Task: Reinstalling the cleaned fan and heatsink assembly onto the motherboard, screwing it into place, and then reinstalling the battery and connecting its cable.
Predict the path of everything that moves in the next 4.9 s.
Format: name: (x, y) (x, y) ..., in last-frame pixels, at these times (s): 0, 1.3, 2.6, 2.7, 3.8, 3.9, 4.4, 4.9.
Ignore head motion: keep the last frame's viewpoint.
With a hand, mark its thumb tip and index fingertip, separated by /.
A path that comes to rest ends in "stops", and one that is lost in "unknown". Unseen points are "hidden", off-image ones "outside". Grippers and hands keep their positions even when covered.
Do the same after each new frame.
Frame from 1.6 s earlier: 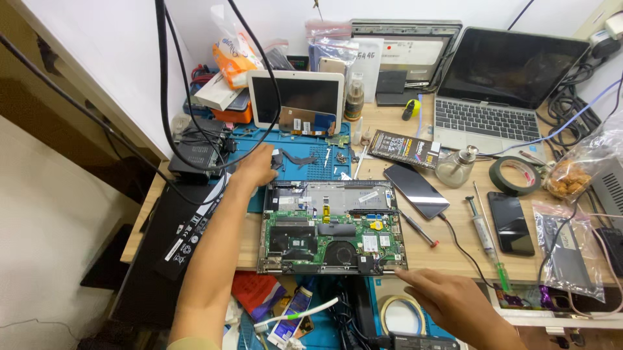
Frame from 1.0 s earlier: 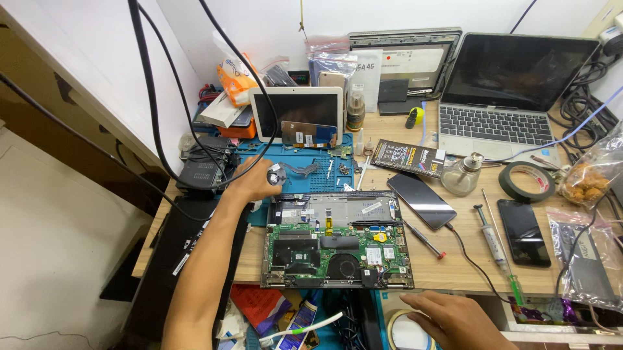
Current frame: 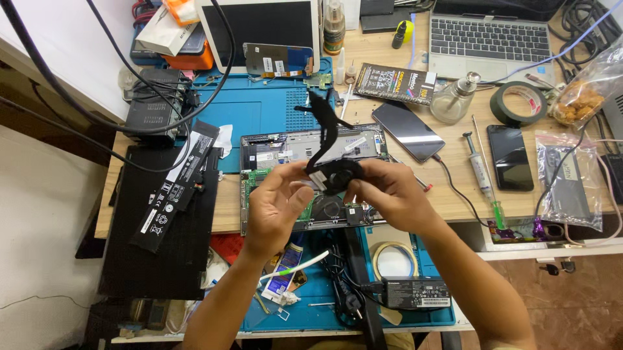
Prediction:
black fan and heatsink assembly: (327, 161) (305, 200) (304, 187) (305, 185) (321, 172) (321, 175) (315, 180) (315, 184)
left hand: (308, 189)/(309, 164) (283, 210)/(290, 204) (287, 201)/(294, 188) (290, 200)/(296, 188) (308, 210)/(309, 204) (306, 207)/(304, 200) (287, 189)/(290, 171) (286, 184)/(294, 176)
right hand: (348, 183)/(342, 183) (331, 185)/(321, 199) (335, 182)/(327, 166) (332, 183)/(325, 166) (346, 174)/(342, 155) (346, 177)/(343, 157) (339, 182)/(337, 165) (341, 184)/(336, 168)

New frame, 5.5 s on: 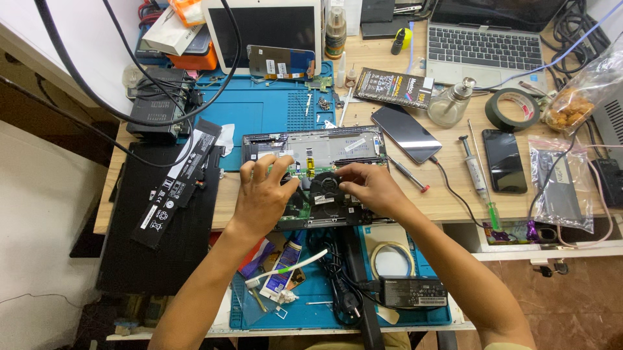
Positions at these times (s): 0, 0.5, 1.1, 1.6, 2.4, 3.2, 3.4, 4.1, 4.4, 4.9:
black fan and heatsink assembly: (314, 190) (315, 199) (314, 200) (316, 201) (316, 199) (315, 199) (316, 199) (314, 198) (315, 194) (301, 185)
left hand: (291, 182)/(290, 188) (292, 196)/(292, 193) (293, 200)/(296, 194) (293, 203)/(296, 195) (292, 205)/(296, 196) (294, 204)/(297, 195) (294, 205)/(298, 195) (293, 204)/(297, 194) (295, 201)/(298, 191) (282, 190)/(279, 182)
right hand: (341, 187)/(335, 174) (343, 186)/(335, 181) (343, 195)/(338, 185) (350, 195)/(344, 191) (337, 201)/(337, 198) (339, 200)/(337, 196) (338, 200)/(336, 196) (338, 204)/(336, 200) stops

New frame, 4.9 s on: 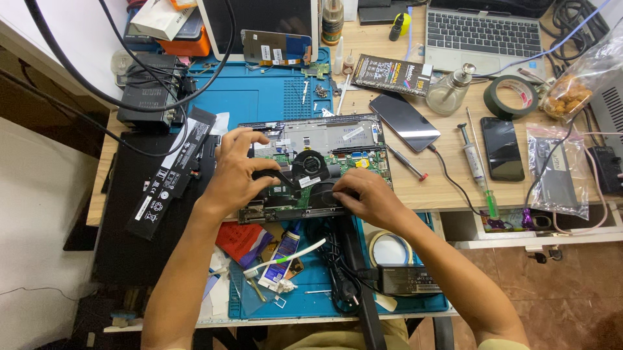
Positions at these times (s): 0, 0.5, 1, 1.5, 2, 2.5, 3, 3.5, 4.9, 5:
black fan and heatsink assembly: (298, 174) (314, 201) stops
left hand: (278, 179)/(275, 171) (293, 207)/(297, 198) stops
right hand: (337, 195)/(335, 192) (340, 184)/(332, 180) (335, 179)/(326, 178) (337, 177)/(328, 173) (330, 179)/(320, 173) (333, 181)/(324, 174) (343, 178)/(333, 172) (339, 180)/(329, 177) (321, 179)/(311, 174) (320, 178)/(311, 175)

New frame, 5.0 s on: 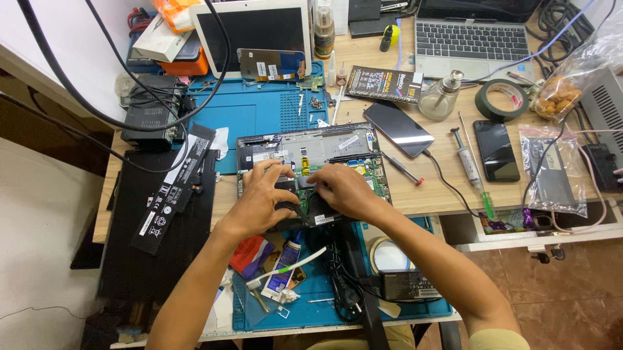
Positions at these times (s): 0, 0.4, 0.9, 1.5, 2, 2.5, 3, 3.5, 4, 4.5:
black fan and heatsink assembly: (312, 206) (312, 207) (315, 212) (313, 206) (312, 206) (315, 206) (300, 211) (299, 211) (291, 208) (290, 205)
left hand: (294, 216)/(296, 206) (294, 217)/(296, 207) (299, 221)/(299, 212) (295, 213)/(295, 204) (295, 213)/(295, 203) (298, 212)/(297, 201) (296, 213)/(297, 200) (295, 212)/(296, 199) (250, 202)/(250, 183) (256, 210)/(257, 195)
right hand: (318, 187)/(309, 183) (315, 183)/(305, 183) (315, 186)/(307, 182) (328, 187)/(319, 182) (344, 185)/(341, 182) (332, 234)/(334, 231) (301, 221)/(304, 217) stops

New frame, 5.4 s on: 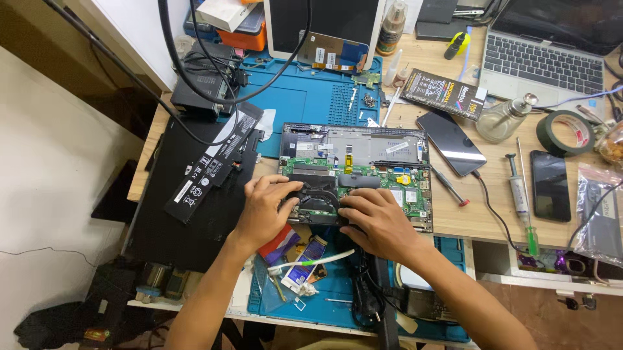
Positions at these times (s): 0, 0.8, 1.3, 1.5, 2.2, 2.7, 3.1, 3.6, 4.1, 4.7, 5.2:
black fan and heatsink assembly: (330, 199) (330, 198) (339, 202) (347, 207) (347, 209) (339, 205) stops
precision screwdriver with red cap: (448, 186) (448, 186) (448, 186) (448, 186) (447, 184) (474, 204) (485, 203) (474, 193) (472, 195) (472, 197) (418, 205)
left hand: (296, 201)/(302, 187) (306, 204)/(305, 193) (307, 201)/(307, 198) (307, 202)/(307, 199) (300, 203)/(301, 198) (302, 199)/(301, 186) (300, 201)/(299, 185) (299, 203)/(299, 190) (296, 195)/(301, 182) (294, 201)/(302, 186) (295, 205)/(303, 188)
right hand: (341, 227)/(343, 215) (339, 224)/(338, 216) (350, 227)/(352, 217) (427, 209)/(426, 199) (450, 199)/(459, 187) (481, 211)/(483, 208) (500, 205)/(498, 202) (470, 192)/(479, 194) (461, 194)/(474, 195) (458, 196)/(472, 197) (403, 213)/(406, 211)

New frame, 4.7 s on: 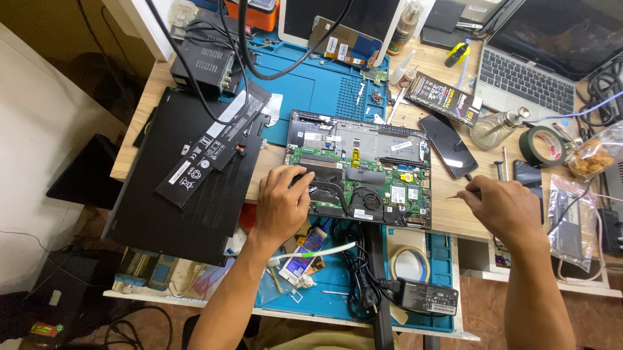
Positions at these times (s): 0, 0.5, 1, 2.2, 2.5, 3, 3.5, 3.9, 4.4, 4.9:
precision screwdriver with red cap: (470, 195) (433, 201) (391, 231) (381, 252) (381, 251) (388, 217) (367, 197) (371, 194) (366, 198) (360, 198)
left hand: (304, 188)/(313, 174) (306, 192)/(315, 176) (316, 188)/(317, 183) (318, 190)/(320, 186) (319, 189)/(320, 185) (315, 187)/(314, 184) (313, 186)/(312, 185) stops
right hand: (461, 194)/(472, 196) (421, 206)/(424, 204) (391, 230)/(382, 215) (383, 230)/(378, 217) (385, 230)/(381, 216) (390, 227)/(388, 213) (376, 204)/(370, 201) (375, 196)/(369, 193) (359, 195)/(360, 194) (356, 196)/(357, 196)

